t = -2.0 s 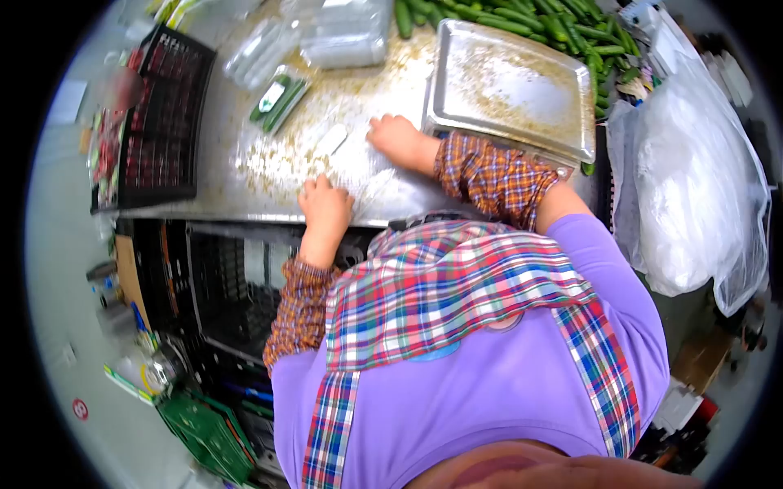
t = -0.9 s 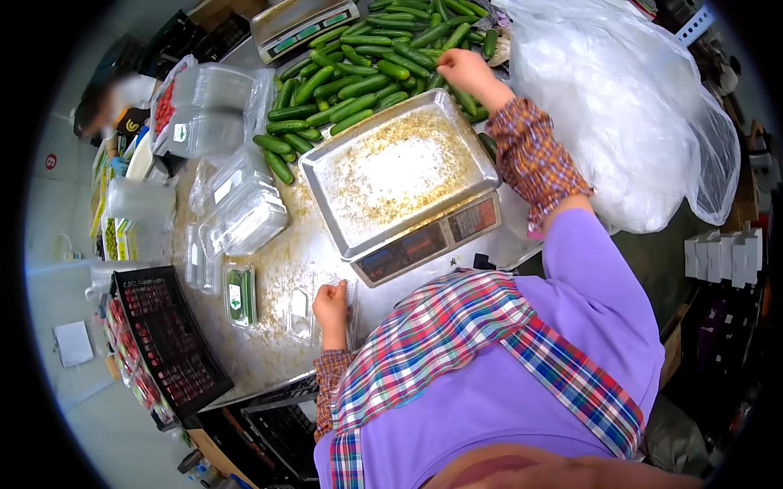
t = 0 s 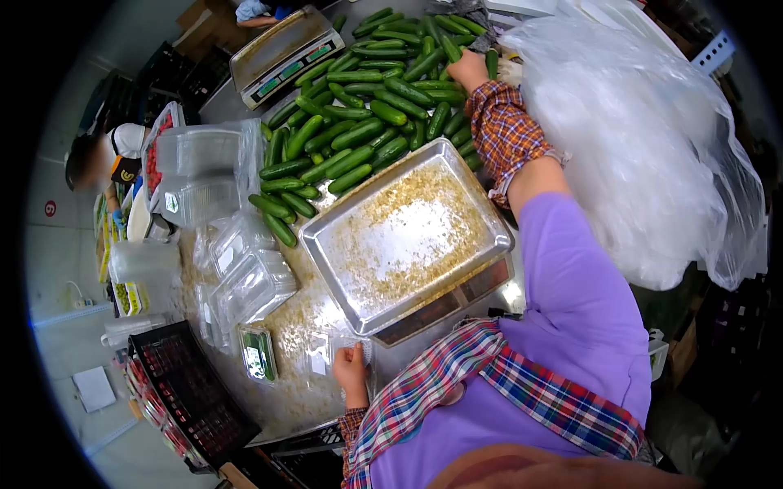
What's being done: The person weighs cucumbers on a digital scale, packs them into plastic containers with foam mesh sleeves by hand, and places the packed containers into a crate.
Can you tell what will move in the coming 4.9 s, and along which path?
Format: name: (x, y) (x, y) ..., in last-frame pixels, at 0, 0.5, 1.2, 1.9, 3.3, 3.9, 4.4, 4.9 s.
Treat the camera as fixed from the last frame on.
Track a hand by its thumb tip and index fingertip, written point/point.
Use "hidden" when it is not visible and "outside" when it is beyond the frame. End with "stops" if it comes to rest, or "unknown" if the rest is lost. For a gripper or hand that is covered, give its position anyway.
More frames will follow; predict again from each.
dark green cucumber: hidden hidden hidden hidden hidden (395, 52) (363, 78) (376, 233)
long slender cucumber: hidden hidden hidden hidden hidden hidden (390, 77) (401, 244)
left hand: (358, 344)/(356, 357) (360, 358)/(360, 368) (359, 361)/(358, 369) (358, 363)/(358, 372) (361, 369)/(362, 377) (359, 365)/(360, 374) (357, 359)/(356, 370) (359, 354)/(353, 361)
right hand: (453, 66)/(461, 58) (457, 45)/(446, 33) (455, 57)/(458, 50) (407, 43)/(411, 41) (396, 58)/(392, 52) (406, 54)/(409, 53) (364, 56)/(337, 61) (392, 290)/(358, 243)

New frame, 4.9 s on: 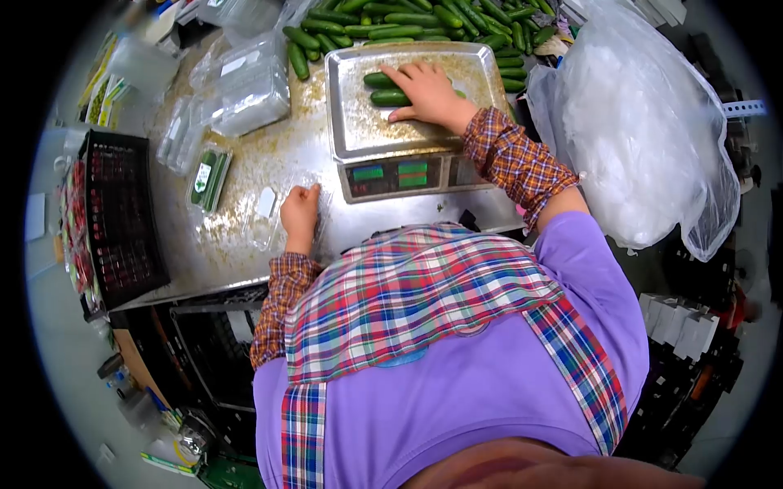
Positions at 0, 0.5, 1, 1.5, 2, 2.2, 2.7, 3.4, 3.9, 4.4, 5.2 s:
long slender cucumber: (410, 98) (397, 108) stops
left hand: (318, 189)/(307, 197) (308, 202)/(304, 201) (309, 205)/(306, 206) (314, 207)/(304, 207) (308, 217)/(302, 214) (305, 221)/(305, 214) (306, 214)/(300, 213) (303, 217)/(299, 213) (309, 213)/(303, 210) stops
right hand: (391, 120)/(386, 69) (427, 85)/(440, 54) (431, 96)/(429, 83) (486, 9)/(496, 22) outside outside outside outside outside (528, 20)/(535, 21) outside

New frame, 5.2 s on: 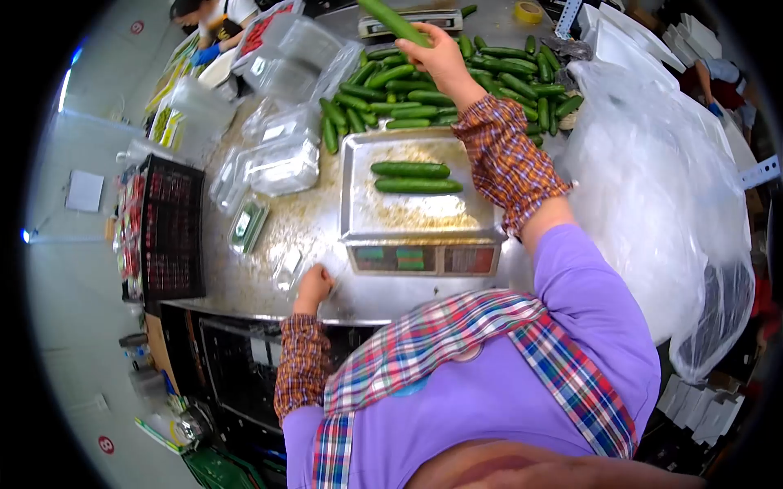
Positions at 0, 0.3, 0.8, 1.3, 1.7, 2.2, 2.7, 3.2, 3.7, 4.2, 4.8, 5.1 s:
dark green cucumber: (410, 170) (410, 170) (410, 170) (410, 170) (399, 165) (481, 132) (498, 139) (409, 176) (418, 177) stops
long slender cucumber: (418, 186) (418, 186) (418, 186) (418, 186) (418, 186) (418, 186) (418, 186) (418, 186) (407, 184) (403, 172) (417, 156) (416, 165)
light green cucumber: (394, 21) (386, 154) (405, 213) (404, 202) stops
left hand: (332, 280)/(324, 278) (321, 272)/(319, 272) (321, 266)/(318, 266) (316, 281)/(314, 278) (323, 283)/(318, 270) stops
right hand: (401, 43)/(407, 32) (428, 141)/(407, 150) (426, 210)/(430, 204) (432, 173)/(432, 157) (413, 170)/(413, 153) (496, 127)/(480, 130) (513, 139)/(500, 142) (432, 166)/(429, 155) (441, 185)/(447, 173) (447, 158)/(442, 160) (464, 151)/(454, 155) (461, 158)/(457, 161)

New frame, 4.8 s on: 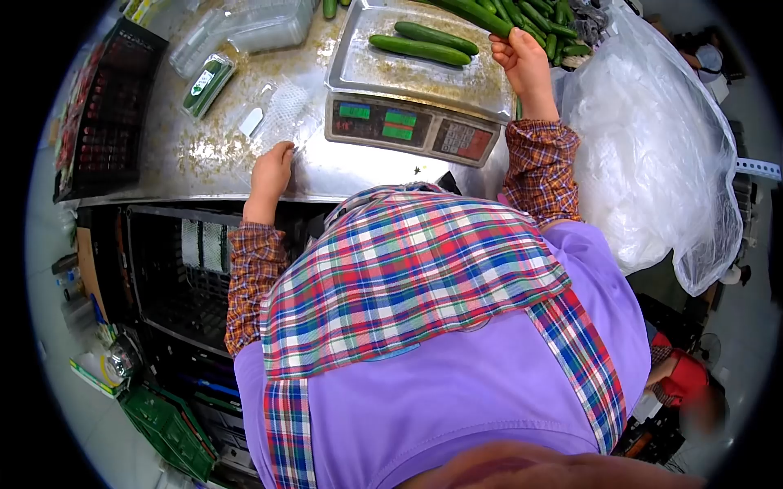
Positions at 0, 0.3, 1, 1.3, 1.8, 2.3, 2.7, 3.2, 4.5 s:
long slender cucumber: (469, 11) (454, 27) (494, 3) hidden hidden hidden hidden hidden hidden
left hand: (289, 151)/(291, 146) (290, 151)/(291, 145) (289, 151)/(292, 144) (289, 152)/(292, 144) (289, 160)/(290, 149) (289, 171)/(290, 157) (286, 180)/(287, 164) (282, 186)/(284, 170) (277, 182)/(281, 174)
right hand: (517, 29)/(502, 30) (504, 38)/(495, 41) (537, 35)/(523, 34) (563, 47)/(555, 41) outside outside outside outside outside

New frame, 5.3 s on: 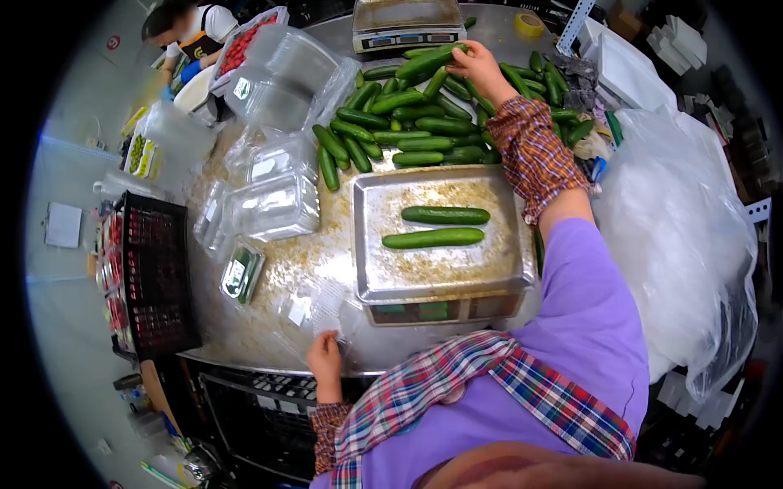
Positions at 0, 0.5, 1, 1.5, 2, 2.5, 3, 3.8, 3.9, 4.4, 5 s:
dark green cucumber: (445, 215) (445, 215) (445, 215) (445, 215) (445, 215) (440, 216) (462, 197) (486, 195) (494, 198) (542, 219) (507, 234)
thick green cucumber: (431, 61) (440, 170) (442, 258) (441, 258) (435, 256) (435, 256) (435, 256) (435, 256) (435, 256) (440, 258) (250, 229)
left hand: (330, 338)/(332, 334) (313, 327)/(310, 317) (348, 345)/(348, 336) (351, 355)/(351, 347) (361, 373)/(360, 366) (366, 379)/(367, 372) unknown
right hand: (453, 49)/(454, 43) (497, 165)/(481, 148) (473, 272)/(474, 252) (472, 272)/(477, 259) (508, 236)/(510, 224) (465, 214)/(469, 193) (485, 196)/(473, 193) (514, 199)/(496, 204) (520, 203)/(502, 208) (560, 235)/(541, 236) (529, 255)/(513, 248)

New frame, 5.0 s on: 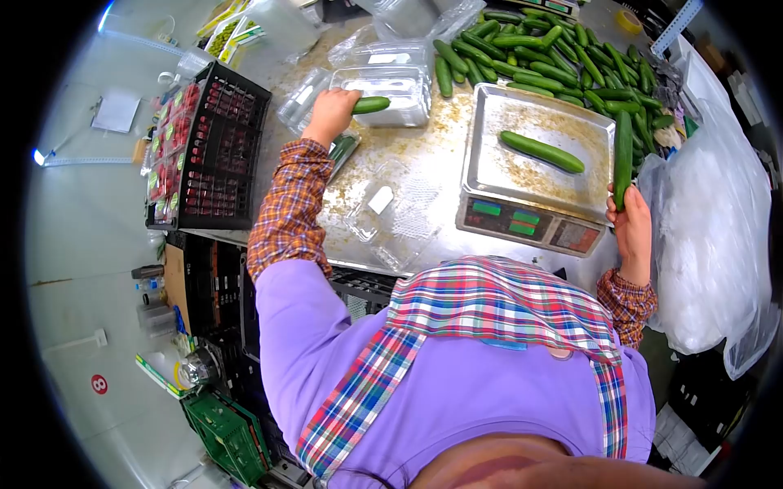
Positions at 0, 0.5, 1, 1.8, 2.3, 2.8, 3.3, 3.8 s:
dark green cucumber: (623, 159) (627, 178) (622, 179) (627, 179) (623, 179) (624, 182) (624, 179) (622, 174)
thick green cucumber: (361, 106) (300, 103) (356, 80) (402, 82) (399, 89) (402, 91) (401, 96) (406, 93)
left hand: (350, 107)/(359, 95) (295, 110)/(292, 104) (362, 93)/(352, 76) (399, 88)/(405, 77) (403, 88)/(407, 80) (405, 92)/(409, 82) (402, 98)/(410, 88) (407, 104)/(409, 87)
right hand: (630, 188)/(616, 180) (637, 210)/(623, 204) (634, 211)/(620, 206) (637, 210)/(624, 201) (630, 209)/(619, 201) (633, 207)/(620, 205) (632, 210)/(622, 202) (630, 204)/(623, 196)

